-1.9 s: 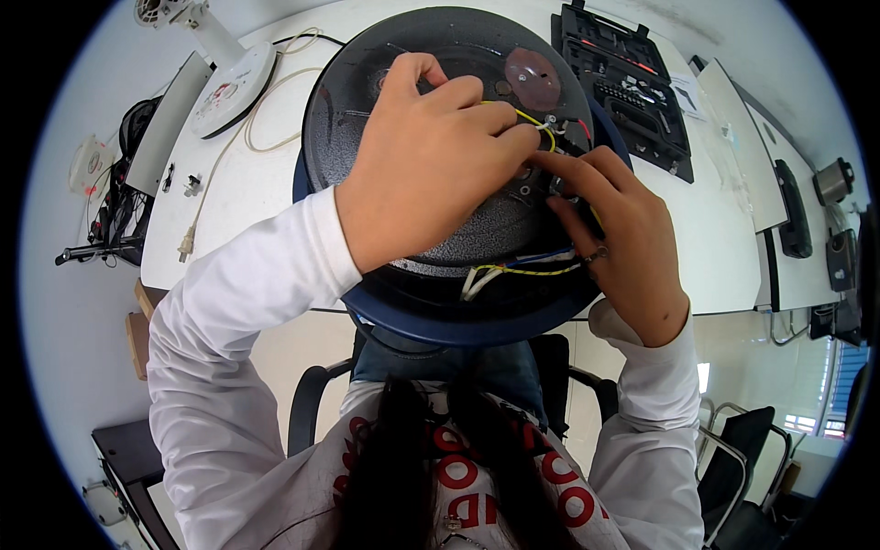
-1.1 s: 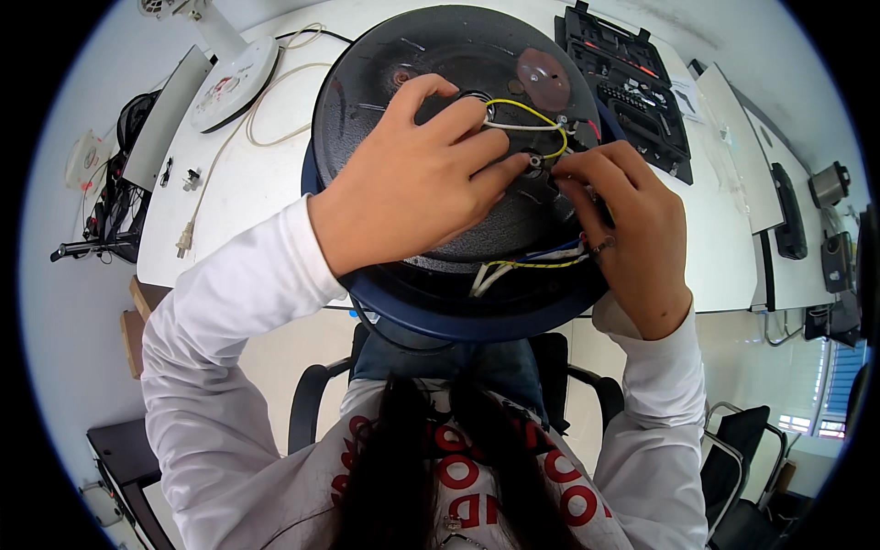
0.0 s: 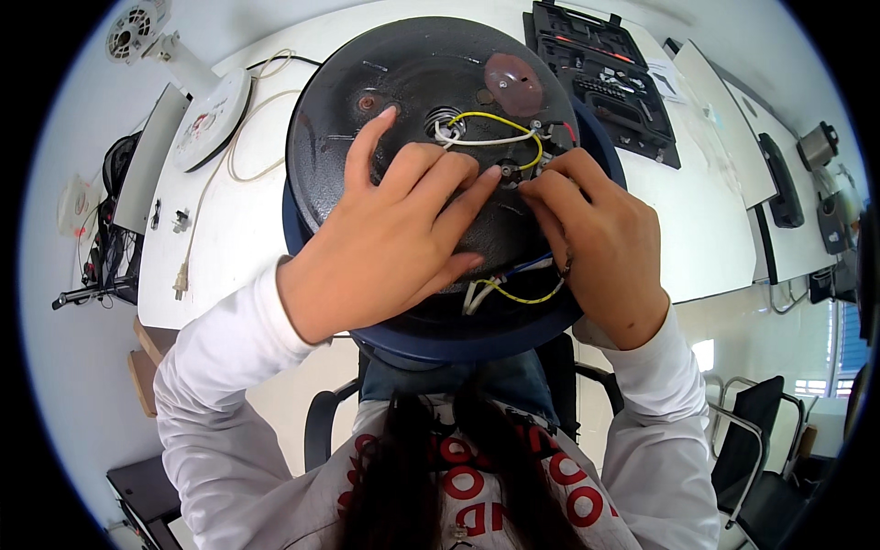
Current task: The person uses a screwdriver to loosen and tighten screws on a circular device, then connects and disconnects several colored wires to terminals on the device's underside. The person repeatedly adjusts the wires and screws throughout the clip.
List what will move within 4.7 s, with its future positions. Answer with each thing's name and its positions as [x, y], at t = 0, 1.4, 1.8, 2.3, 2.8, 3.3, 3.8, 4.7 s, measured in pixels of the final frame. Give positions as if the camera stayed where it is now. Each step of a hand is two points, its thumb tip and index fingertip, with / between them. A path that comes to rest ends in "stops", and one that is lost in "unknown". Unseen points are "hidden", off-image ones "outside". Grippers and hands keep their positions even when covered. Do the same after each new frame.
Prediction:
black and yellow screwdriver: hidden [705, 228] [671, 213] [655, 203] stops
small metal screw: hidden [659, 158] [659, 158] [659, 158] hidden hidden hidden [643, 146]
left hand: [457, 262]/[498, 175] [420, 255]/[467, 196] [427, 264]/[458, 208] [430, 267]/[459, 215] stops
right hand: [542, 205]/[537, 190] [761, 252]/[756, 237] [712, 234]/[705, 222] [687, 223]/[690, 206] [647, 158]/[649, 154] [642, 153]/[646, 156] [643, 155]/[644, 156] [648, 151]/[649, 143]

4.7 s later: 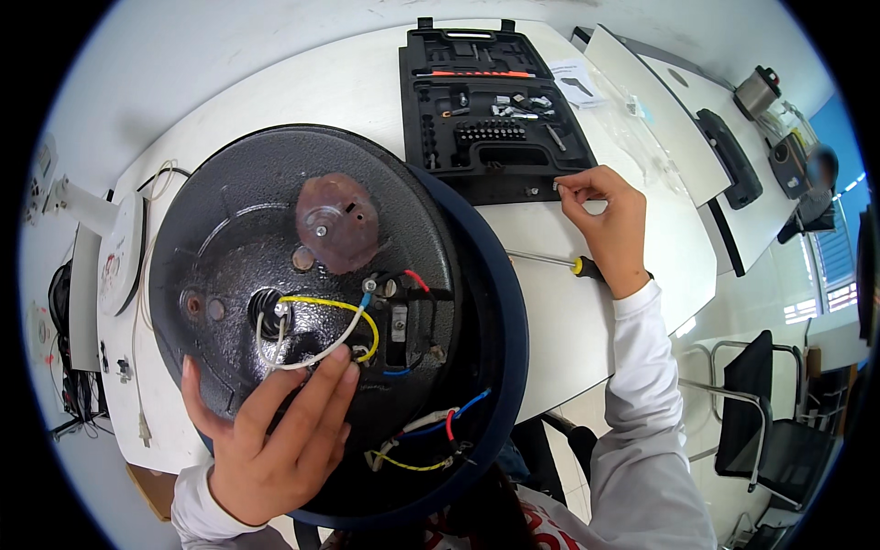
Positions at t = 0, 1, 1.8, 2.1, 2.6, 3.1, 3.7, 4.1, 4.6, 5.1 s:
small metal screw: [557, 186] [613, 168] [585, 201] [428, 329] [393, 320] [396, 316] [382, 321] [375, 327] [375, 325] [380, 319]
right hand: [564, 192]/[563, 183] [614, 172]/[611, 160] [576, 215]/[579, 201] [437, 342]/[423, 330] [402, 332]/[386, 319] [405, 328]/[386, 316] [396, 327]/[375, 319] [390, 331]/[376, 324] [383, 335]/[384, 326] [385, 333]/[390, 325]

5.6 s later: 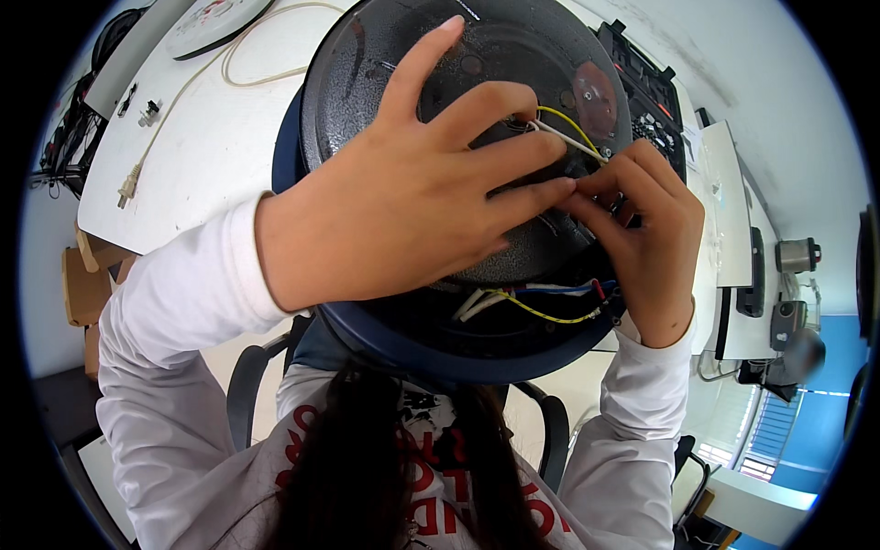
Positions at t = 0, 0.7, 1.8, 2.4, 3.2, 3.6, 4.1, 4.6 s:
left hand: [465, 232]/[557, 193] [478, 232]/[552, 204] [466, 229]/[548, 198] [456, 244]/[525, 189] [464, 248]/[539, 200] [468, 252]/[544, 198] unknown
right hand: [566, 200]/[591, 191] [565, 207]/[584, 194] [567, 206]/[572, 177] [569, 209]/[577, 189] [577, 208]/[585, 189] [577, 208]/[585, 188] [579, 207]/[587, 190] [583, 202]/[594, 195]

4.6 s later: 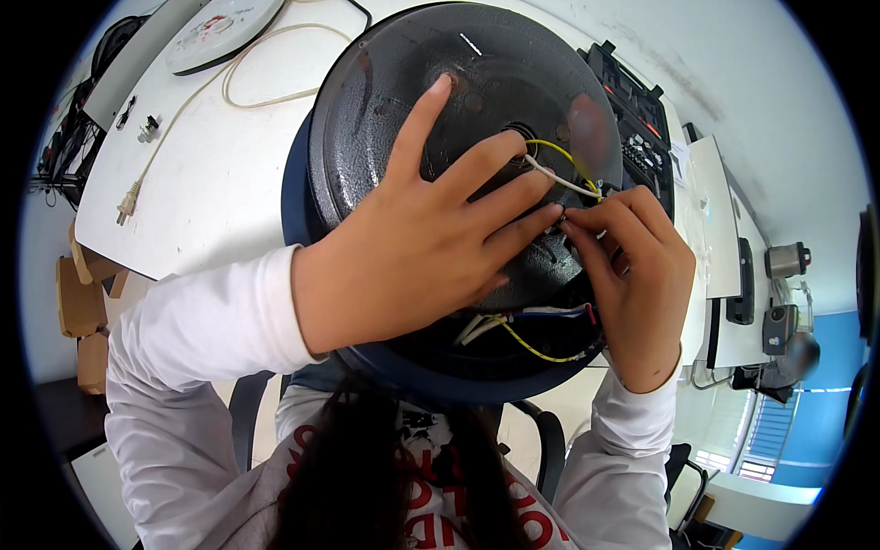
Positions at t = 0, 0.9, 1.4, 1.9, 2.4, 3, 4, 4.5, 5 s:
left hand: [473, 279]/[545, 222] [478, 262]/[558, 223] [479, 250]/[551, 224] [485, 233]/[539, 213] [483, 237]/[550, 207] [481, 232]/[551, 193] [415, 212]/[491, 178] [427, 207]/[499, 180] [433, 206]/[503, 185]

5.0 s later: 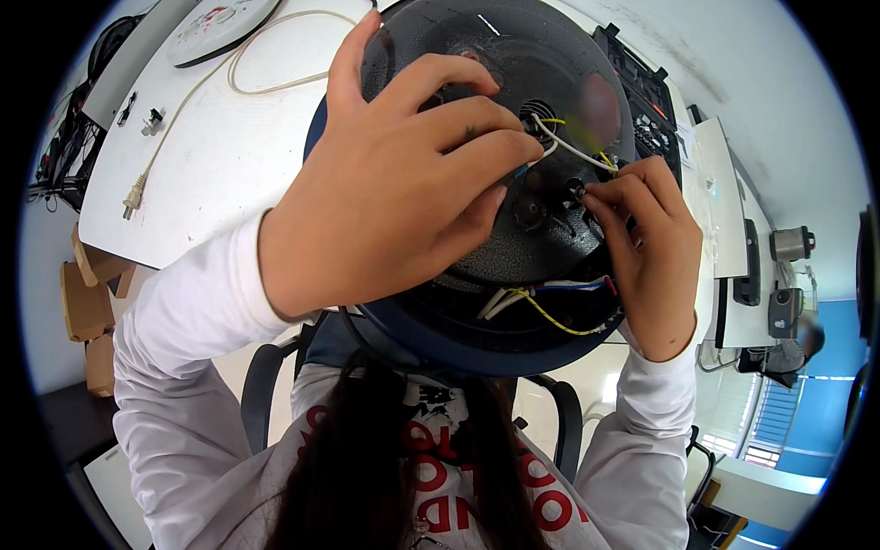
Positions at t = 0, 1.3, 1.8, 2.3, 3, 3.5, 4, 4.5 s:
black and yellow screwdriver: [649, 257] [649, 257] [649, 257] [704, 278] [719, 291] [719, 293] [794, 255] [804, 243]
left hand: [458, 180]/[528, 159] [493, 203]/[562, 201] [486, 201]/[558, 200] [553, 198]/[565, 190] [548, 193]/[560, 189] [544, 189]/[557, 187] [549, 189]/[558, 184] [552, 192]/[566, 185]
right hand: [592, 203]/[604, 197] [691, 251]/[704, 222] [663, 304]/[680, 284] [721, 321]/[720, 302] [756, 347]/[759, 307] [758, 352]/[764, 310] [840, 322]/[853, 252] [842, 301]/[851, 218]

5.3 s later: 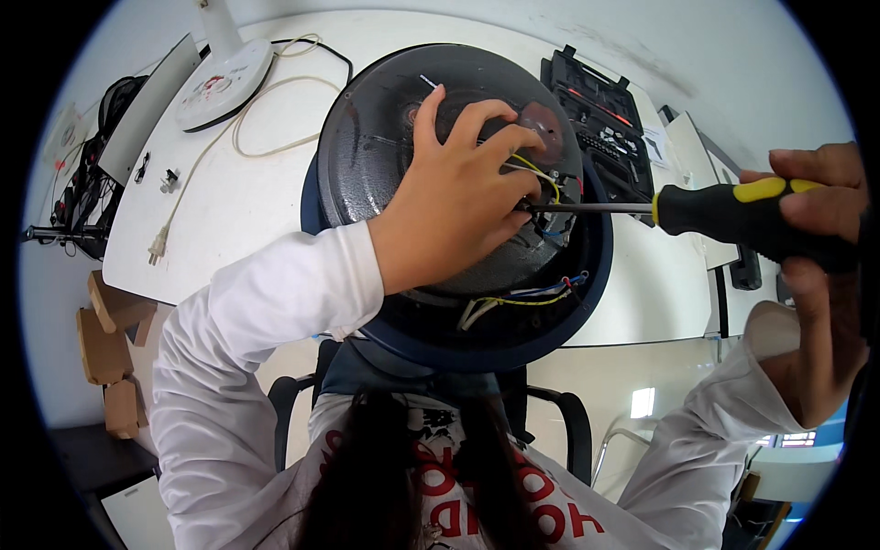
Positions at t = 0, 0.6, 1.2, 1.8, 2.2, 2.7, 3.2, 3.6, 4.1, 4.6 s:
black and yellow screwdriver: [674, 209] [689, 215] [686, 216] [703, 251] [713, 247] [702, 239] [690, 238] [701, 233] [709, 230] [695, 232]
right hand: [779, 248]/[770, 181] [769, 220]/[792, 149] [764, 240]/[771, 185] [753, 289]/[767, 237] [778, 285]/[791, 215] [770, 286]/[793, 208] [767, 277]/[786, 184] [758, 297]/[771, 211] [777, 271]/[792, 156] [791, 216]/[772, 201]

